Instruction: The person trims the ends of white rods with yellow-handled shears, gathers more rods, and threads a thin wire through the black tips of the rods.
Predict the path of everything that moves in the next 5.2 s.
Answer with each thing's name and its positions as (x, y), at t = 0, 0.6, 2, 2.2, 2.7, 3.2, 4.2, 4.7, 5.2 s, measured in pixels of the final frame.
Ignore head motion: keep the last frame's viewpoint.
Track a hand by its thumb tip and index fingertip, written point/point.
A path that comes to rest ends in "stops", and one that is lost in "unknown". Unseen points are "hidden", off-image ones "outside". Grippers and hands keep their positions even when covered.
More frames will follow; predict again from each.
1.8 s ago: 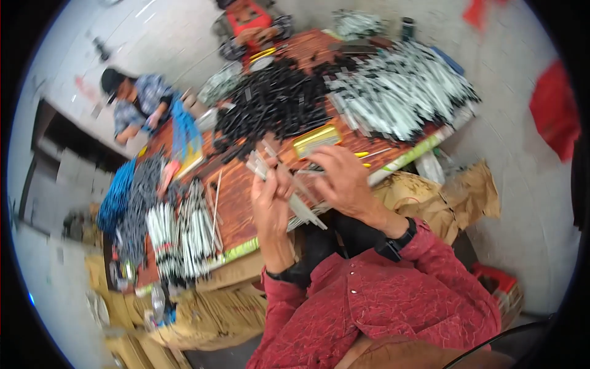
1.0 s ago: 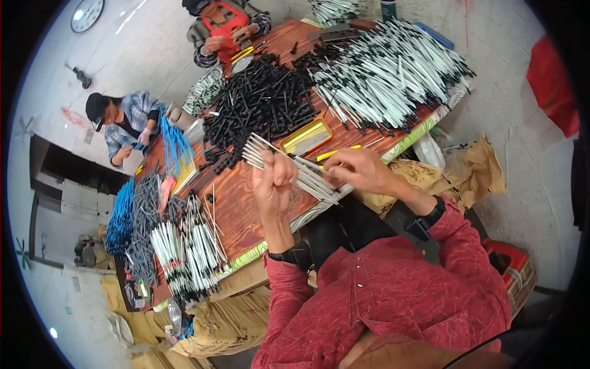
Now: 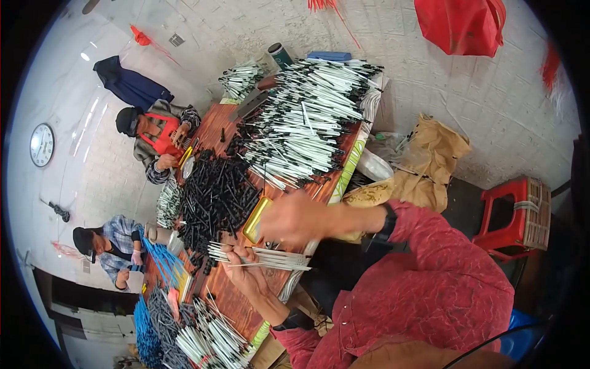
bundle of white rods with black tips: (256, 256) (256, 252) (251, 262) (251, 267) (251, 266) (249, 266) (249, 273) (254, 275) (259, 272)
white hinged rod with black tips: hidden hidden (273, 225) (267, 228) (262, 234) (262, 237) (263, 249) hidden hidden
left hand: (228, 253)/(227, 246) (224, 247)/(224, 239) (226, 251)/(227, 243) (225, 255)/(226, 248) (226, 256)/(227, 247) (226, 254)/(224, 245) (231, 261)/(231, 256) (234, 274)/(232, 264) (229, 270)/(226, 259)
right hand: (271, 234)/(271, 230) (361, 112)/(369, 119) (326, 210)/(328, 211) (324, 217)/(327, 218) (324, 221)/(328, 223) (324, 231)/(330, 230) (327, 245)/(332, 248) (332, 247)/(335, 252) (361, 122)/(365, 117)

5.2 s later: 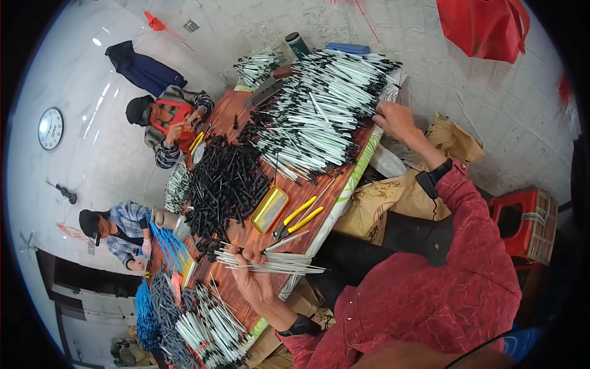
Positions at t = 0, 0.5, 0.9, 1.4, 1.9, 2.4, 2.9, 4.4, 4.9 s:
white hinged rod with black tips: hidden (300, 83) (306, 90) (275, 208) (270, 238) (268, 217) (259, 234) (263, 250) hidden
left hand: (235, 258)/(232, 247) (238, 254)/(233, 243) (239, 252)/(236, 241) (235, 245)/(235, 234) (240, 246)/(240, 235) (233, 250)/(234, 241) (228, 252)/(225, 239) (228, 260)/(228, 249) (228, 263)/(229, 255)
right hand: (376, 116)/(380, 111) (342, 87)/(348, 84) (345, 71)/(348, 70) (319, 188)/(323, 193) (322, 228)/(325, 247) (322, 228)/(330, 250) (316, 225)/(314, 216) (321, 249)/(323, 255) (342, 145)/(341, 145)

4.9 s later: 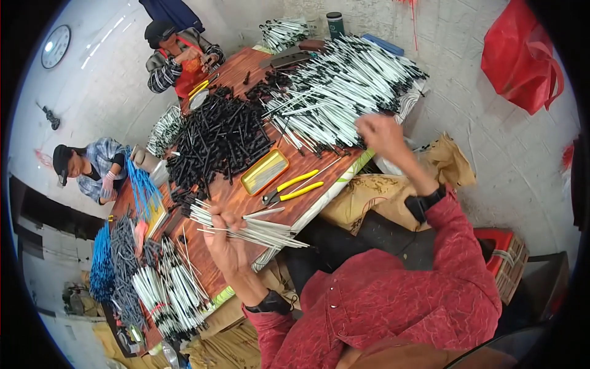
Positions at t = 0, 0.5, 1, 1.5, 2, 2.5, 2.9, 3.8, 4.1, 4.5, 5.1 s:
bundle of white rods with black tips: (247, 229) (252, 229) (238, 229) stops
white hinged rod with black tips: hidden hidden (289, 84) (268, 81) (249, 193) (227, 182) (245, 202) (248, 199) (245, 201) (246, 207) (248, 207)
left hand: (212, 218)/(215, 210) (230, 220)/(236, 212) (221, 224)/(227, 214) (212, 222)/(217, 212) (212, 212)/(215, 202) (209, 215)/(212, 204) (205, 217)/(207, 204) (208, 214)/(206, 199) (213, 216)/(208, 205) (208, 223)/(207, 213) (202, 224)/(205, 215)
right hand: (357, 129)/(355, 130) (349, 82)/(349, 82) (318, 72)/(321, 70) (315, 67)/(313, 70) (297, 170)/(296, 171) (297, 198)/(297, 198) (303, 199)/(303, 199) (308, 201)/(307, 201) (307, 207)/(308, 206) (306, 211)/(306, 214) (310, 201)/(305, 209)

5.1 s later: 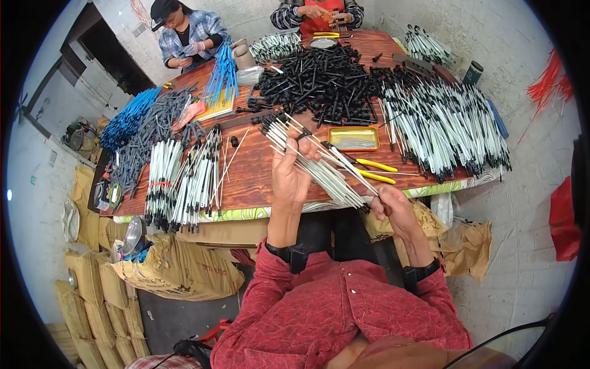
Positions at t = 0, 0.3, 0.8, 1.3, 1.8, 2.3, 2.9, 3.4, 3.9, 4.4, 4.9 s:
bundle of white rods with black tips: (313, 166) (313, 164) (309, 164) (311, 164) (310, 167) (315, 172) (319, 181) (331, 180) (330, 181) (328, 183) (307, 211)
left hand: (288, 138)/(296, 132) (291, 141)/(297, 132) (291, 137)/(298, 129) (297, 137)/(304, 129) (294, 140)/(299, 129) (312, 151)/(317, 135) (330, 168)/(339, 152) (340, 174)/(351, 172) (337, 168)/(350, 168) (337, 171)/(349, 172) (313, 217)/(324, 216)
right hand: (382, 190)/(371, 193) (379, 192)/(371, 194) (389, 193)/(384, 196) (392, 193)/(389, 195) (376, 201)/(373, 204) (356, 213)/(354, 218) (368, 163)/(368, 158) (337, 157)/(337, 150) (339, 154)/(341, 150) (336, 156)/(335, 151) (319, 221)/(295, 219)

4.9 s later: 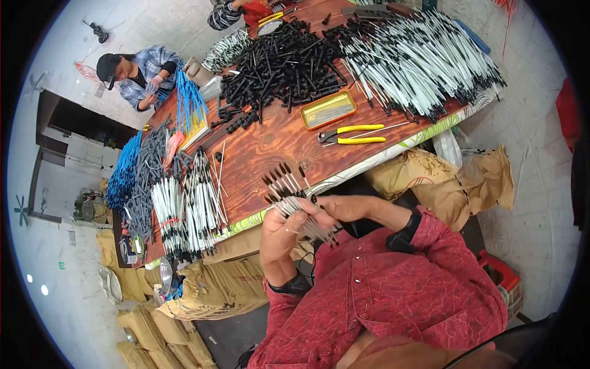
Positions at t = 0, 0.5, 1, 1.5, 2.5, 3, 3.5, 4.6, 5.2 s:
bundle of white rods with black tips: (299, 205) (306, 181) stops
left hand: (301, 212)/(313, 205) (298, 162)/(308, 157) (306, 162)/(317, 157) (302, 158)/(315, 156) (303, 154)/(314, 153) (303, 154)/(315, 152) (304, 154)/(316, 152) (306, 155)/(317, 152) (309, 155)/(322, 152)
right hand: (314, 210)/(295, 212) (334, 202)/(338, 204) (291, 145)/(285, 142) (303, 121)/(298, 120) (323, 104)/(327, 102) (312, 131)/(304, 131) stops

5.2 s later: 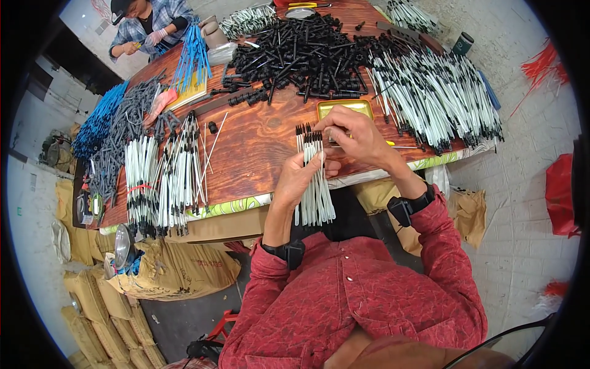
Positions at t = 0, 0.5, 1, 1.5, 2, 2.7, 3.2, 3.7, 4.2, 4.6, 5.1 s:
bundle of white rods with black tips: (313, 176) (312, 177) (312, 176) (311, 176) (311, 176) (311, 176) (311, 176) (305, 191) (307, 200) (304, 191) (306, 195)
thin metal wire: (321, 137) (318, 137) (317, 137) (315, 139) (312, 139) (306, 141) (300, 149) (301, 167) (301, 184) (299, 174) (300, 183)
right hand: (333, 130)/(321, 126) (328, 131)/(320, 127) (327, 133)/(319, 127) (324, 133)/(317, 130) (322, 136)/(317, 130) (316, 135)/(313, 129) (333, 127)/(325, 117) (301, 224)/(290, 190) (305, 223)/(302, 207) (319, 218)/(315, 199) (311, 174)/(303, 158)

